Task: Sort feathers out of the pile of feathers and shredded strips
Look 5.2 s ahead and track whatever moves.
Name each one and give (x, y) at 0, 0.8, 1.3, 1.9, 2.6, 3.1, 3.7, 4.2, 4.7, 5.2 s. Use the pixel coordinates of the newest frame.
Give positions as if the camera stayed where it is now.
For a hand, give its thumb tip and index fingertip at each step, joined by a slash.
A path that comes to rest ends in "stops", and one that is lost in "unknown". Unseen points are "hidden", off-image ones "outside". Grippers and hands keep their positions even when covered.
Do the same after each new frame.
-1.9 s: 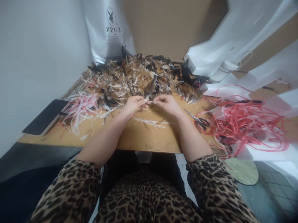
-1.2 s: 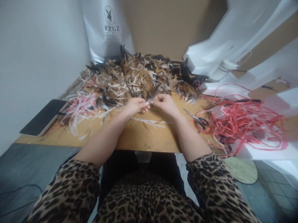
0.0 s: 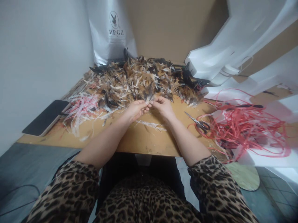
right hand: (149, 102)/(153, 102) (150, 101)/(153, 102) (150, 101)/(154, 103) (159, 98)/(160, 99) (170, 99)/(170, 100) (154, 99)/(157, 100) (153, 102)/(152, 101) stops

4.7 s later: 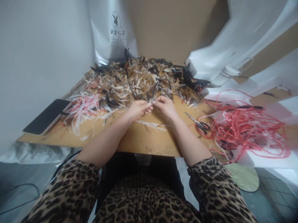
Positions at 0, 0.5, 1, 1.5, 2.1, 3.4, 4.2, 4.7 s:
right hand: (152, 101)/(156, 103) (153, 101)/(155, 103) (176, 100)/(175, 101) (172, 104)/(171, 105) (153, 101)/(154, 102) (151, 105)/(153, 100) (152, 101)/(156, 95) (151, 102)/(155, 95)

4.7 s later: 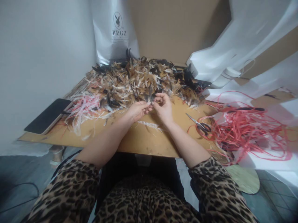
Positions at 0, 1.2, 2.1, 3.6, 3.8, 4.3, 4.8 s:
bunch of brown feathers: (150, 94) (151, 93) (150, 92) (150, 91) (149, 89) stops
slender tan feather: hidden hidden hidden hidden (175, 99) (161, 105) (158, 103)
right hand: (152, 103)/(156, 96) (152, 101)/(154, 101) (151, 106)/(153, 104) (175, 97)/(174, 98) (175, 101)/(175, 103) (160, 109)/(159, 110) (162, 104)/(163, 105)

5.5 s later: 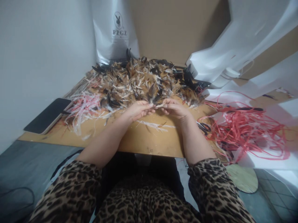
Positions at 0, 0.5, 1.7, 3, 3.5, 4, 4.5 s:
slender tan feather: (159, 107) (157, 102) (156, 100) hidden hidden hidden hidden
right hand: (163, 106)/(163, 106) (160, 103)/(160, 100) (159, 99)/(162, 97) (154, 99)/(159, 104) (151, 103)/(155, 104) stops

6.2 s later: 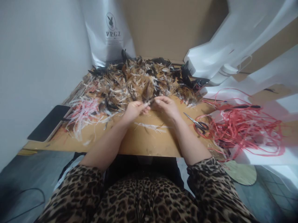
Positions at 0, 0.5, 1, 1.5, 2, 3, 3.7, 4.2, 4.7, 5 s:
bunch of brown feathers: (148, 92) (145, 88) (144, 89) (146, 95) (146, 93) (148, 96) (148, 96) (148, 95) (145, 90) (143, 87)
left hand: (149, 104)/(148, 108) (143, 98)/(143, 100) (144, 99)/(144, 102) (148, 106)/(149, 108) (148, 105)/(149, 106) (151, 107)/(150, 111) (151, 107)/(150, 111) (151, 108)/(150, 112) (146, 102)/(146, 105) (142, 97)/(142, 100)

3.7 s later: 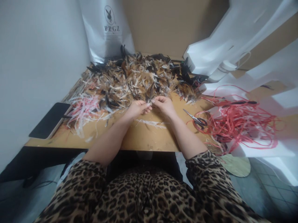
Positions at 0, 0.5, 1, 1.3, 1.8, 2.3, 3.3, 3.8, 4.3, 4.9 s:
bunch of brown feathers: (149, 92) (149, 92) (146, 86) (144, 83) (141, 82) (141, 83) (143, 86) (145, 89) stops
thin dark feather: hidden hidden hidden hidden (147, 102) (156, 96) (153, 98) stops
left hand: (152, 104)/(151, 108) (152, 104)/(151, 108) (147, 99)/(147, 102) (142, 94)/(143, 96) (141, 93)/(141, 95) (139, 93)/(140, 95) (145, 99)/(146, 99) (146, 101)/(148, 100) stops
right hand: (151, 100)/(153, 102) (150, 101)/(154, 103) (158, 97)/(159, 98) (157, 103)/(157, 104) (147, 105)/(146, 105) (160, 100)/(158, 96) (158, 98)/(156, 99) (155, 99)/(153, 100) (156, 99)/(154, 99) (156, 99)/(152, 98)

